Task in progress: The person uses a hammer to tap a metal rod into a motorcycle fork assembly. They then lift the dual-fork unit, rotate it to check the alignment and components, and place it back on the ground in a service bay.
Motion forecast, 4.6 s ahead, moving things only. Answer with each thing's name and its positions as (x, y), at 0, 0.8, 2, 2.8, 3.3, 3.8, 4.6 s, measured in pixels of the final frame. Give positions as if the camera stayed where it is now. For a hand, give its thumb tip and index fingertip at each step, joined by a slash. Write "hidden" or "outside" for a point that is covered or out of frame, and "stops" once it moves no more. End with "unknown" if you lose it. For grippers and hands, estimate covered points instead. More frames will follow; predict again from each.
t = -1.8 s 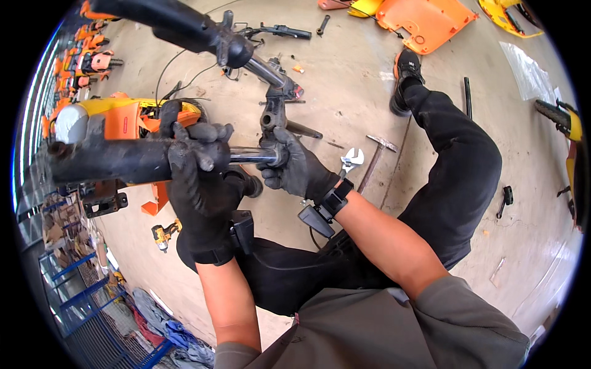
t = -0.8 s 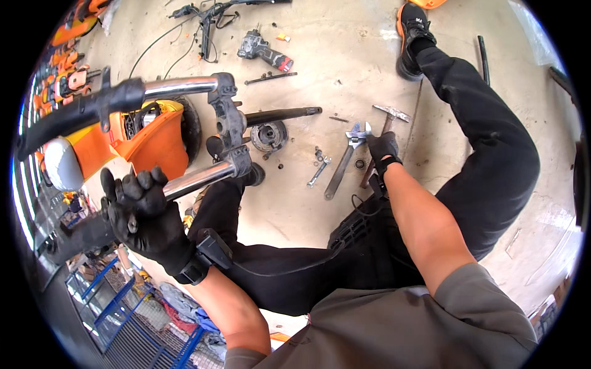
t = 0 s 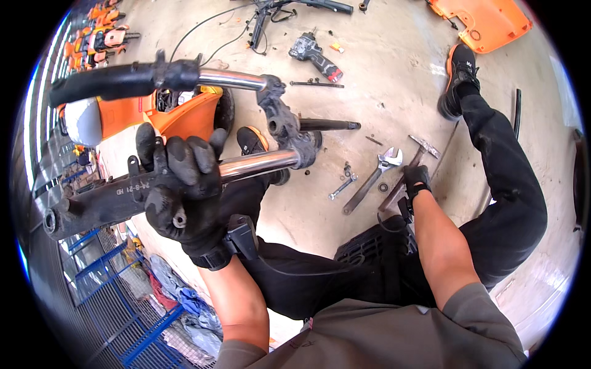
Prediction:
motorcycle front fork assembly: (282, 125) (299, 128) (304, 168) (297, 153) (345, 129) (342, 131) (363, 125)
left hand: (148, 192)/(146, 128) (150, 177)/(188, 124) (174, 164)/(183, 127) (237, 167)/(204, 123) (288, 184)/(271, 142) (277, 177)/(252, 131) (310, 200)/(280, 157)
right hand: (405, 168)/(410, 172) (398, 167)/(402, 170) (345, 144)/(347, 118) (358, 126)/(359, 106) (380, 90)/(377, 64) (377, 94)/(378, 72) (387, 83)/(385, 65)

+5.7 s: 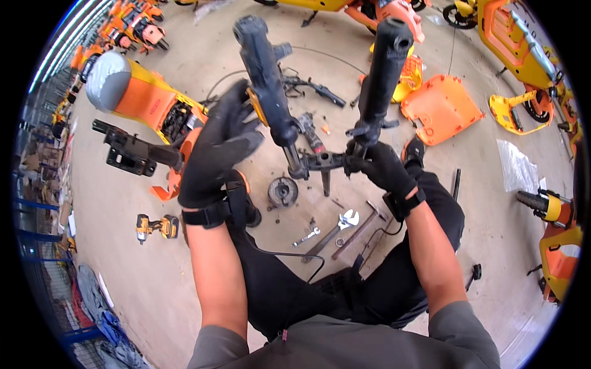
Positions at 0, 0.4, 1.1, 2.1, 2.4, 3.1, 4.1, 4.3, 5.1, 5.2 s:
motorcycle front fork assembly: (325, 161) (323, 159) (334, 159) (344, 165) (353, 162) (354, 164) (361, 169) (364, 169) (349, 166) (347, 165)
left hand: (260, 127)/(256, 83) (288, 40)/(280, 34) (318, 112)/(311, 88) (315, 133)/(306, 131) (296, 94)/(298, 98) (279, 79)/(292, 100) (316, 96)/(310, 137) (322, 119)/(321, 134) (249, 83)/(276, 70) (227, 81)/(251, 67)
right hand: (352, 159)/(351, 149) (350, 160)/(350, 153) (352, 151)/(361, 156) (349, 162)/(353, 156) (349, 156)/(351, 148) (345, 147)/(348, 144) (342, 141)/(346, 137) (342, 141)/(347, 138) (339, 143)/(344, 132) (343, 145)/(345, 134)

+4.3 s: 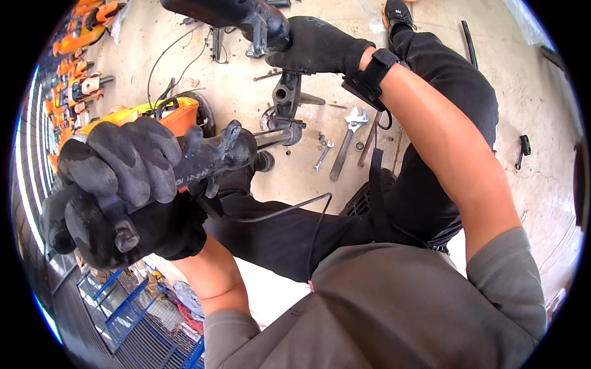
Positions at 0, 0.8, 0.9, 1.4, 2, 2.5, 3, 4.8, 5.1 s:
motorcycle front fork assembly: (285, 97) (277, 96) (276, 94) (269, 93) (268, 94) (251, 105) (245, 102) (269, 83) (299, 46)
left hand: (86, 221)/(113, 201) (70, 205)/(92, 126) (71, 202)/(91, 129) (202, 151)/(189, 111) (209, 141)/(192, 104) (204, 139)/(191, 103) (197, 139)/(177, 103) (193, 121)/(176, 89) (248, 125)/(202, 99)
right hand: (270, 59)/(279, 50) (272, 63)/(274, 45) (279, 61)/(277, 45) (279, 61)/(280, 43) (300, 69)/(286, 41) (315, 65)/(306, 53) (372, 82)/(379, 84) (278, 100)/(280, 90) (277, 77)/(282, 73)

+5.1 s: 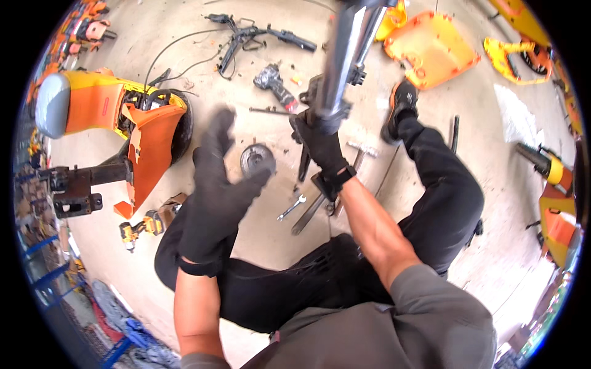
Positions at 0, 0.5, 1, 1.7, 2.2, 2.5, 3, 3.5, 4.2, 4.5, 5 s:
motorcycle front fork assembly: (325, 101) (372, 85) (310, 121) (300, 128) (286, 137) (300, 140) (312, 137) (314, 136) (312, 142) stops
hammer with rusty brown handle: (356, 168) (356, 168) (356, 168) (356, 168) (356, 168) (356, 168) (356, 168) (356, 168) (347, 175) (356, 171) (342, 192)
left hand: (271, 168)/(224, 114) (252, 255)/(228, 229) (229, 276)/(192, 232) (214, 152)/(222, 131) (206, 170)/(221, 154) (253, 181)/(264, 173) (288, 181)/(285, 179) (294, 179)/(292, 180) (296, 187)/(289, 180) (303, 195)/(294, 190) (308, 199)/(301, 191)
right hand: (292, 123)/(297, 120) (304, 116)/(311, 140) (277, 118)/(283, 139) (242, 132)/(220, 138) (237, 158)/(237, 171) (270, 174)/(265, 167) (297, 166)/(301, 172) (351, 185)/(362, 189) (340, 190)/(341, 193) (350, 166)/(350, 175) (335, 187)/(337, 193)

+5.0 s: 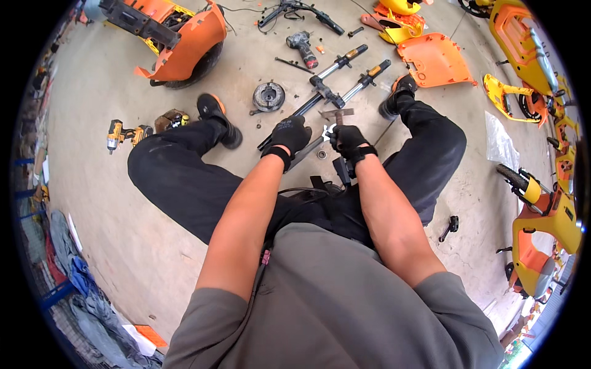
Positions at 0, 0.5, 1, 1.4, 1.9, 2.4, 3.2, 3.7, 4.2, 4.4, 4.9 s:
hammer with rusty brown handle: (339, 129) (301, 127) (320, 124) (323, 133) (316, 131) (314, 129) (307, 121) (320, 87) (312, 91) (317, 86) (322, 81)
left hand: (308, 127)/(301, 123) (250, 71)/(250, 74) (270, 72)/(271, 74) (280, 88)/(280, 90) (294, 100)/(294, 101) (291, 121)/(291, 121) (295, 127)/(284, 138) (292, 126)/(289, 137) (294, 133)/(295, 141) stops
right hand: (330, 131)/(332, 136) (300, 134)/(301, 137) (308, 144)/(311, 143) (322, 155)/(321, 120) (323, 150)/(316, 117) (314, 147)/(316, 130) (307, 138)/(308, 147) (327, 87)/(321, 102) (319, 92)/(314, 105) (323, 87)/(318, 100) (322, 89)/(320, 100)

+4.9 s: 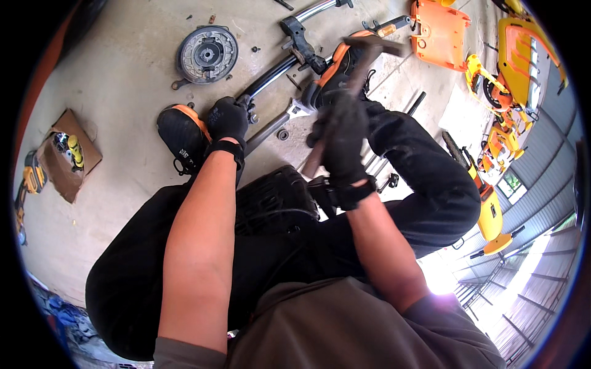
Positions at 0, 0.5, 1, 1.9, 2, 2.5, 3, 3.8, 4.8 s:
hammer with rusty brown handle: (349, 92) (316, 102) (317, 103) (318, 106) (343, 92) (365, 96) (380, 96) (354, 93) (345, 104)
right hand: (337, 94)/(324, 103) (313, 102)/(306, 113) (313, 99)/(306, 111) (315, 100)/(308, 112) (342, 90)/(327, 99) (354, 93)/(339, 99) (360, 94)/(342, 94) (345, 92)/(334, 101) (337, 99)/(326, 104)

